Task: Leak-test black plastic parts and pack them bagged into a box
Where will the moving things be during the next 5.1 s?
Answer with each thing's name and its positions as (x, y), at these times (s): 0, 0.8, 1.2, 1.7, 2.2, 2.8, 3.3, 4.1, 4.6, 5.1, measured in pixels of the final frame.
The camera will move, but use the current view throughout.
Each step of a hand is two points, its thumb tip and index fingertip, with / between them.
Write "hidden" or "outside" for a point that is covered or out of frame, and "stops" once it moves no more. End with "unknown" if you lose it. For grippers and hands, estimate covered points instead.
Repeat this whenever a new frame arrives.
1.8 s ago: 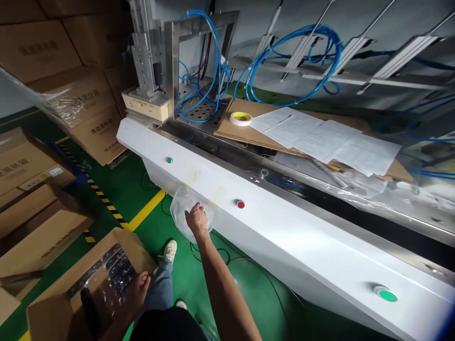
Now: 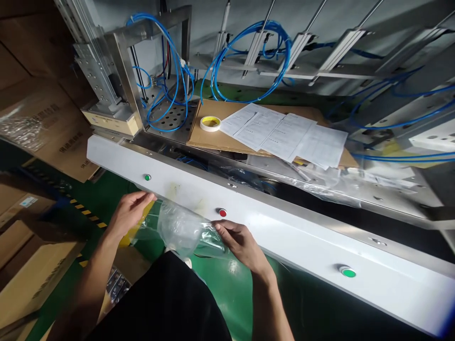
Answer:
clear plastic wrapping sleeve: (181, 227) (172, 215) (172, 216) (171, 213) (179, 166) (181, 164) (183, 173) (181, 170) stops
left hand: (155, 193)/(155, 200) (135, 186)/(141, 191) (136, 193)/(141, 193) (130, 191)/(136, 189) (152, 147)/(156, 153) (163, 142)/(164, 147) (167, 180)/(176, 163) (166, 170)/(170, 149) (119, 121)/(120, 117) (120, 114)/(124, 114)
right hand: (215, 222)/(210, 230) (208, 220)/(208, 205) (207, 211)/(204, 217) (207, 211)/(205, 217) (205, 167)/(209, 172) (212, 171)/(219, 180) (206, 160)/(214, 169) (179, 176)/(190, 160) (179, 177)/(187, 163) (178, 182)/(186, 172)

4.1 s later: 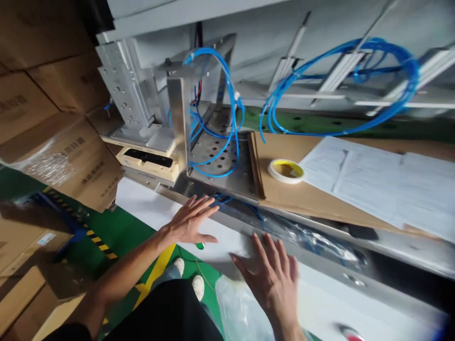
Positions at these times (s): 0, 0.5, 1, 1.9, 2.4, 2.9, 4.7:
long black plastic part: (148, 157) (148, 157) (144, 159) (193, 232) (209, 253) (229, 266) (268, 253)
left hand: (214, 241)/(215, 207) (143, 164)/(144, 158) (146, 158)/(150, 156) (193, 219)/(201, 246) (201, 241)/(215, 262) (212, 246)/(222, 267) (232, 252)/(225, 225)
right hand: (236, 252)/(253, 231) (236, 254)/(250, 237) (234, 261)/(248, 249) (236, 265)/(238, 260) (236, 265)/(237, 260) (239, 269)/(237, 261) (231, 266)/(232, 260)

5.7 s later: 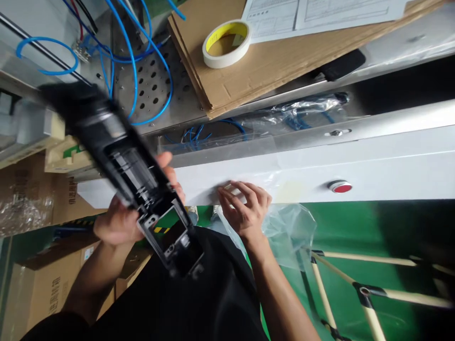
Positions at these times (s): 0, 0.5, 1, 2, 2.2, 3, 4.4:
clear plastic wrapping sleeve: (227, 174) hidden hidden (232, 181) (231, 182) (212, 172) (221, 172)
long black plastic part: (132, 180) (229, 198) (224, 184) (220, 169) (219, 169) (210, 168) (221, 170)
left hand: (140, 202)/(163, 162) (221, 168)/(245, 196) unknown

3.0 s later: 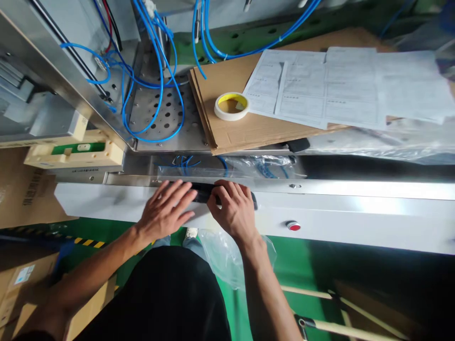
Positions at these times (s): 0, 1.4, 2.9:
clear plastic wrapping sleeve: (205, 197) (212, 198) outside
long black plastic part: (204, 193) (213, 196) outside
right hand: (214, 193)/(212, 192) (238, 196)/(235, 187) unknown

